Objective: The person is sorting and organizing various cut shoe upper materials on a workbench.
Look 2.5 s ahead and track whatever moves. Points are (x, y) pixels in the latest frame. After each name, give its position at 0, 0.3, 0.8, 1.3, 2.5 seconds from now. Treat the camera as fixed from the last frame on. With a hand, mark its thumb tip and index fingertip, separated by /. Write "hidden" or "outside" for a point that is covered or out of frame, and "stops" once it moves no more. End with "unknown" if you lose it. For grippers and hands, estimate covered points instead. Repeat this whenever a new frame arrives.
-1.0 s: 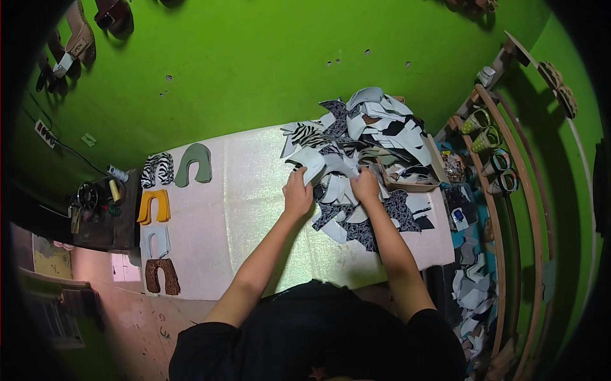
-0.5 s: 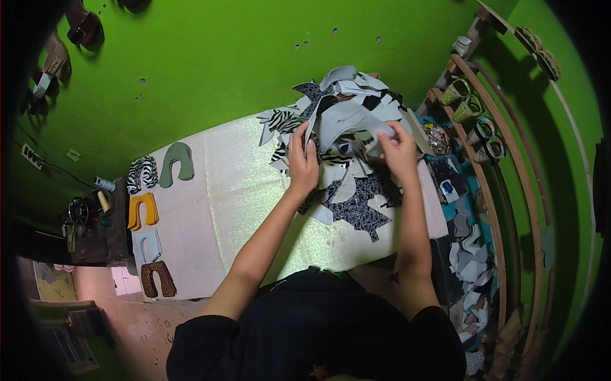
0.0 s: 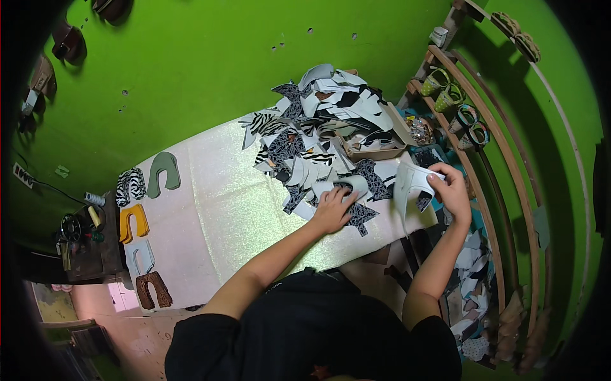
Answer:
pale grey U-shaped shoe upper piece: (409, 184) (356, 185) (345, 196) (344, 201) (349, 196)
pale grey curved shoe upper piece: (352, 185) (332, 193) hidden hidden hidden
left hand: (350, 210)/(355, 187) (328, 182)/(332, 174) (315, 144)/(317, 137) (323, 140)/(321, 128) (335, 122)/(331, 122)
right hand: (428, 176)/(427, 177) (387, 169)/(391, 165) (356, 184)/(362, 169) (346, 191)/(363, 176) (356, 173)/(361, 164)

